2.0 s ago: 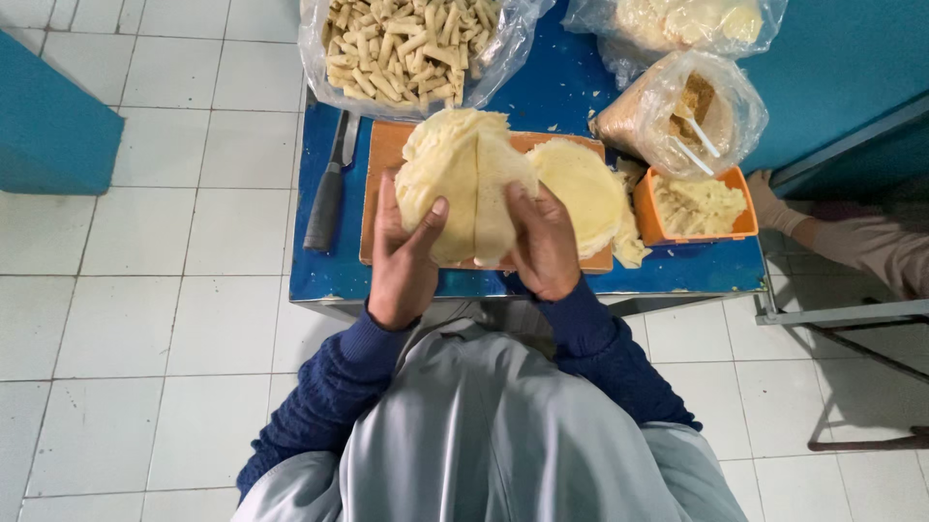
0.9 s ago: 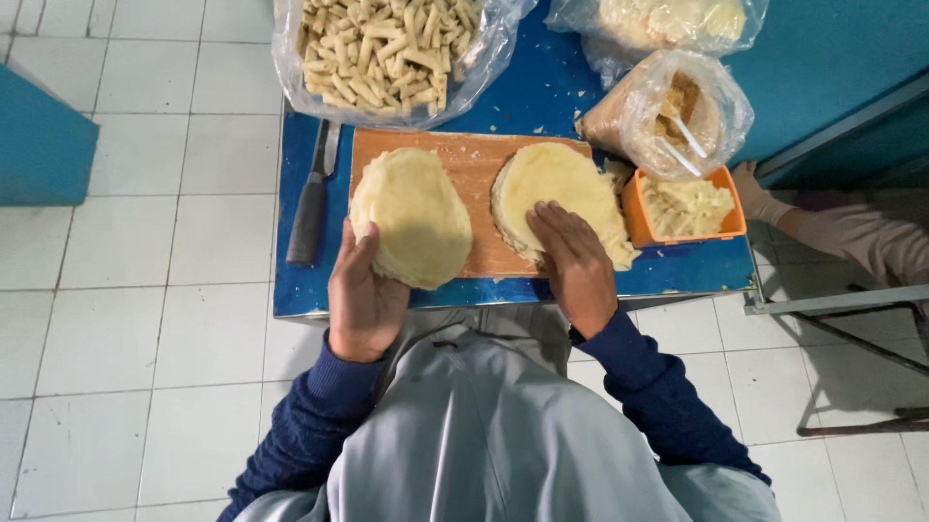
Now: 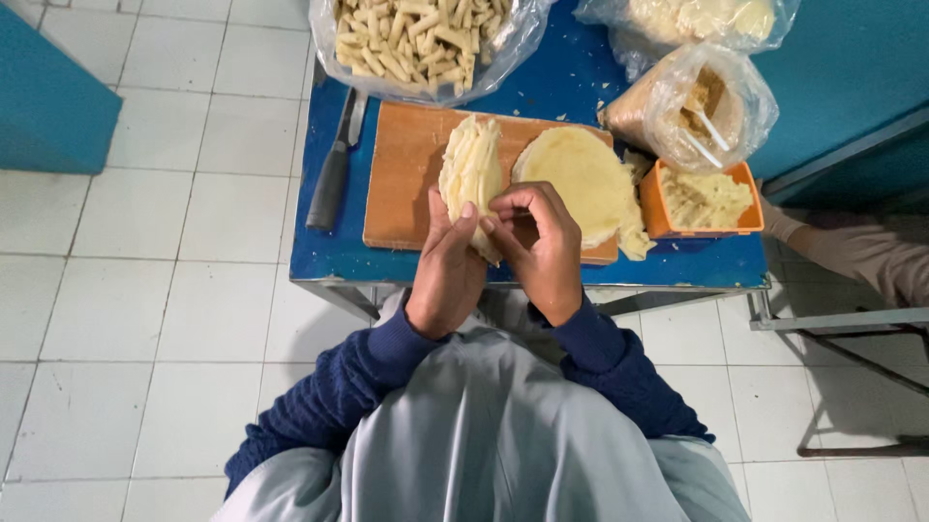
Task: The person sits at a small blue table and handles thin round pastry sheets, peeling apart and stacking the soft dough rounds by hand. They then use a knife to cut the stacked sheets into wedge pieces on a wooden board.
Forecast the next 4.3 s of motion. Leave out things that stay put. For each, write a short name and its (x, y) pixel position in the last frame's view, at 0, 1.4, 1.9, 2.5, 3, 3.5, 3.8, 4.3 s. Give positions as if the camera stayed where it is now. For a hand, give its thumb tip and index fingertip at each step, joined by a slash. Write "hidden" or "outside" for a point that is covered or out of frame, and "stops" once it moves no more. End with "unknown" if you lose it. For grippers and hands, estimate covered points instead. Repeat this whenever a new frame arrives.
stack of thin round pastry sheets: (472, 177) (473, 176) (474, 180) (473, 180) (440, 179) (413, 199) (387, 219) (342, 239)
thin round pastry sheet: hidden hidden hidden hidden (488, 177) (465, 198) (445, 217) (566, 128)
left hand: (468, 208)/(469, 170) (464, 206)/(455, 158) (453, 200)/(456, 160) (447, 196)/(456, 158) (435, 203)/(421, 145) (402, 209)/(401, 155) (356, 232)/(360, 174) (272, 242)/(300, 215)
right hand: (489, 219)/(502, 208) (488, 206)/(482, 212) (489, 215)/(477, 206) (480, 220)/(482, 216) (524, 177)/(506, 168) (493, 207)/(470, 188) (486, 217)/(474, 215) (608, 109)/(595, 101)

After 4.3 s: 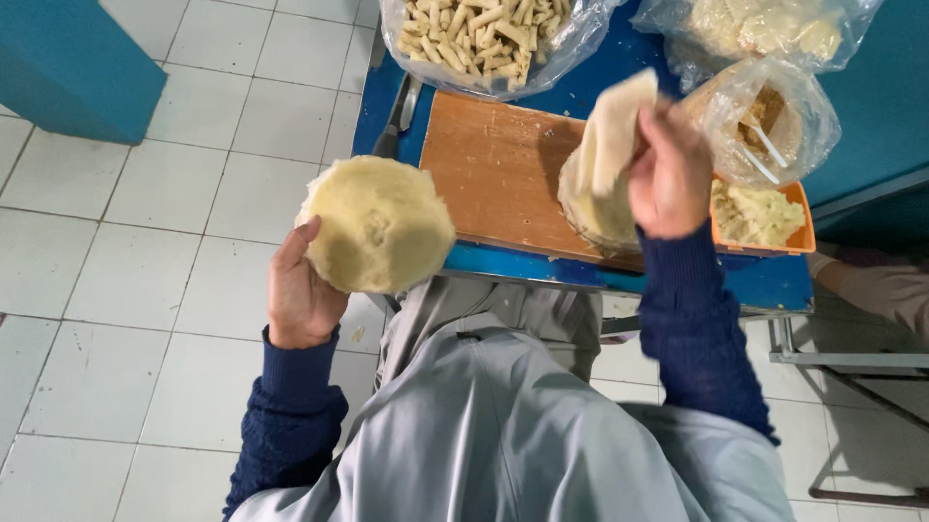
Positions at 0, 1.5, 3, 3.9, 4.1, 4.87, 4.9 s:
stack of thin round pastry sheets: (377, 225) (489, 160) (482, 175) (461, 199) (437, 185) (307, 153) (306, 155)
thin round pastry sheet: (613, 133) (492, 162) stops
thin round pastry sheet: hidden hidden (523, 183) (502, 198) (488, 189) (583, 170) (595, 153)
left hand: (311, 220)/(338, 196) (492, 214)/(475, 163) (460, 193)/(446, 181) (413, 192)/(411, 181) (384, 183)/(387, 172) (238, 184)/(241, 140) (235, 185)/(234, 144)
right hand: (659, 117)/(646, 109) (514, 193)/(511, 193) (557, 178)/(543, 181) (546, 179)/(532, 168) (545, 172)/(535, 170) (620, 146)/(609, 129) (630, 137)/(622, 115)

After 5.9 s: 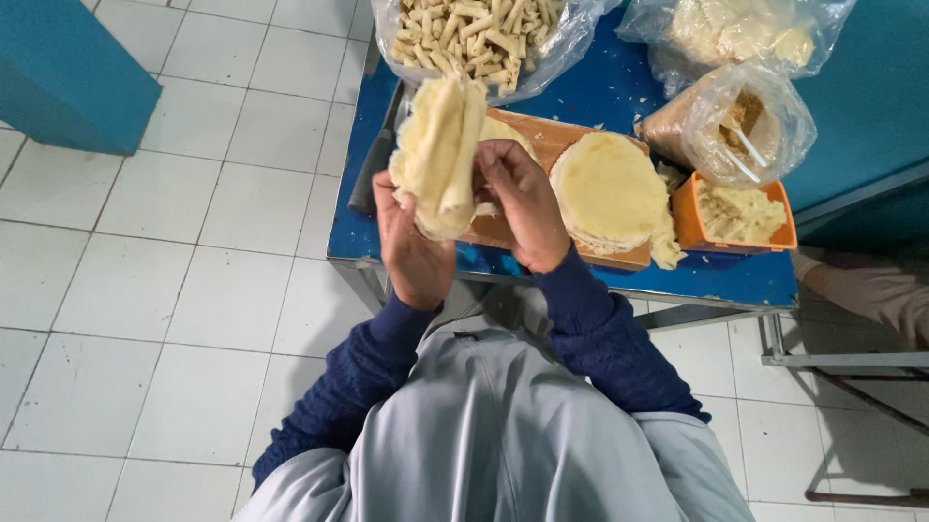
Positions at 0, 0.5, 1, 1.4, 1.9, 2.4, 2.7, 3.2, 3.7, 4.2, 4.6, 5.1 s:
stack of thin round pastry sheets: (437, 155) (439, 168) (380, 159) (319, 155) (396, 150) (482, 154) (480, 160) (482, 164) (484, 168) (489, 170) (500, 172) (508, 182)
thin round pastry sheet: (467, 152) (489, 172) (535, 168) (479, 151) (480, 166) stops
left hand: (406, 196)/(406, 170) (406, 189)/(408, 163) (312, 184)/(341, 139) (255, 191)/(275, 142) (337, 180)/(363, 134) (454, 184)/(456, 141) (475, 190)/(464, 147) (485, 201)/(472, 169) (488, 209)/(467, 159) (487, 213)/(470, 164) (496, 218)/(470, 166) (513, 219)/(487, 179)
right hand: (488, 156)/(472, 158) (515, 171)/(494, 161) (595, 155)/(579, 143) (493, 195)/(473, 162) (506, 199)/(489, 163) (485, 195)/(496, 183) (502, 196)/(511, 187) (512, 204)/(517, 196) (514, 206)/(519, 198) (514, 210)/(520, 203) (525, 210)/(521, 209) (521, 201)/(524, 197)

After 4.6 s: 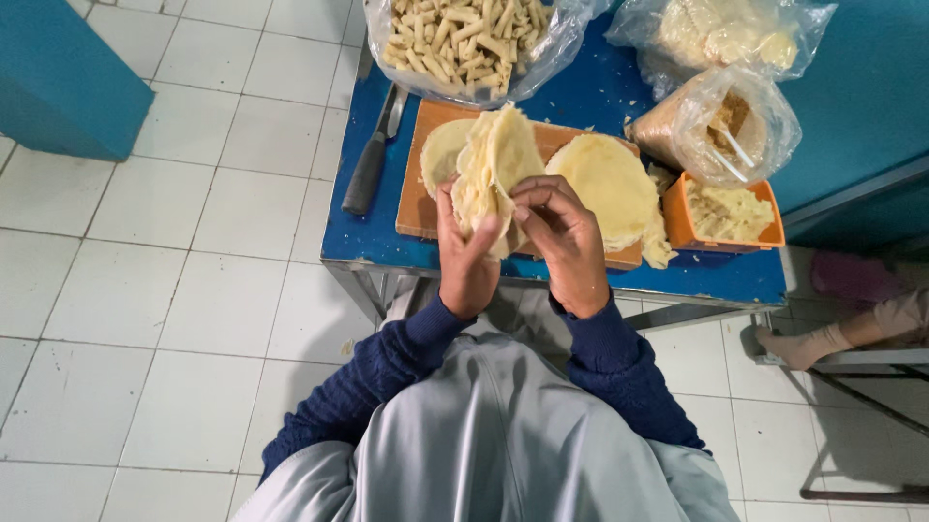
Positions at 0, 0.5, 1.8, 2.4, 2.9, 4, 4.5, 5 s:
stack of thin round pastry sheets: (493, 174) (501, 183) (511, 181) (511, 182) (511, 180) (523, 190) (519, 188) (579, 154)
left hand: (490, 219)/(464, 168) (506, 221)/(481, 181) (485, 204)/(485, 161) (487, 198)/(491, 157) (489, 195)/(492, 154) (527, 243)/(508, 163) (512, 242)/(504, 159) (537, 208)/(534, 146)
right hand: (518, 212)/(514, 210) (514, 203)/(517, 198) (522, 240)/(524, 229) (530, 239)/(530, 231) (531, 245)/(531, 234) (541, 228)/(550, 222) (524, 239)/(529, 216) (575, 191)/(581, 187)

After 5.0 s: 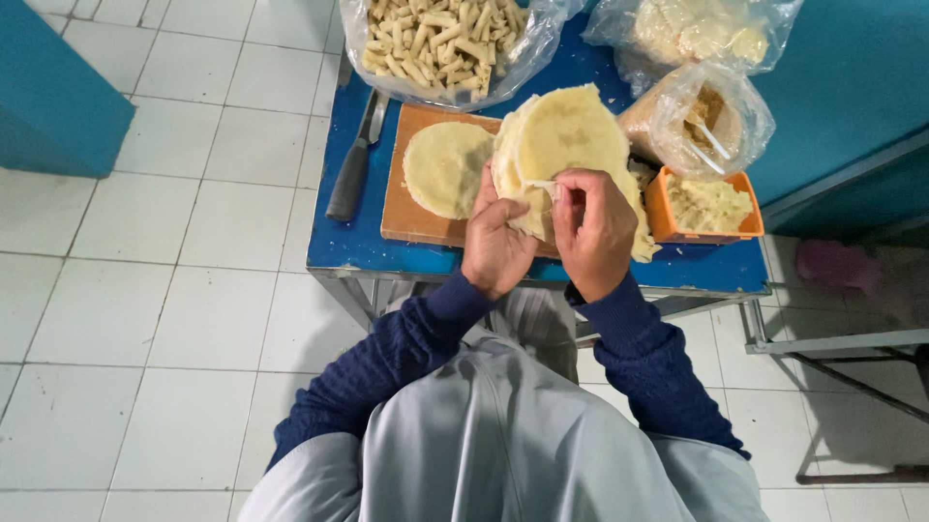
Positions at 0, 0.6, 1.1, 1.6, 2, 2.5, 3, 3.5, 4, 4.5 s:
stack of thin round pastry sheets: (560, 152) (539, 187) (545, 205) (531, 210) (531, 205) (489, 203) (423, 173) (296, 153) (384, 147) (473, 156)
thin round pastry sheet: hidden (554, 202) (572, 214) (568, 222) (567, 215) (549, 207) (529, 205) (462, 149) (466, 167) (453, 165)
left hand: (521, 207)/(516, 147) (530, 203)/(520, 186) (516, 220)/(507, 200) (519, 205)/(525, 181) (518, 213)/(522, 191) (469, 197)/(477, 165) (364, 177)/(389, 138) (218, 192)/(247, 139) (320, 179)/(344, 130) (454, 200)/(452, 172)
right hand: (558, 189)/(563, 185) (543, 214)/(549, 192) (578, 202)/(571, 196) (592, 225)/(581, 200) (555, 204)/(570, 185) (582, 200)/(562, 184) (589, 207)/(568, 187) (478, 185)/(454, 151) (476, 178)/(465, 147) (472, 185)/(482, 176)

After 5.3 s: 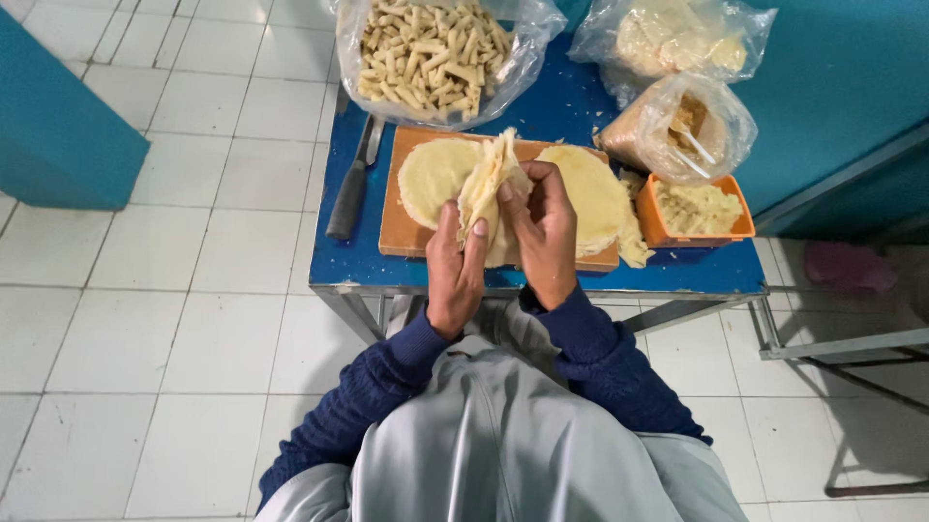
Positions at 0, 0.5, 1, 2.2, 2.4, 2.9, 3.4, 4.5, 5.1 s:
stack of thin round pastry sheets: (488, 193) (463, 207) (340, 188) (375, 188) (411, 203) (456, 197) (475, 177) (486, 184) (466, 193)
thin round pastry sheet: (511, 200) (528, 198) (541, 202) (447, 184) stops
left hand: (478, 221)/(474, 201) (431, 212)/(422, 178) (270, 206)/(298, 162) (332, 223)/(355, 180) (360, 230)/(382, 189) (398, 224)/(430, 188) (463, 224)/(468, 183) (472, 232)/(460, 203) (451, 213)/(451, 205)
right hand: (500, 188)/(513, 170) (552, 201)/(534, 191) (601, 184)/(583, 172) (755, 332)/(778, 329) (712, 359)/(757, 362) (791, 303)/(817, 298) (476, 221)/(488, 200) (485, 213)/(491, 209) (533, 189)/(525, 191)

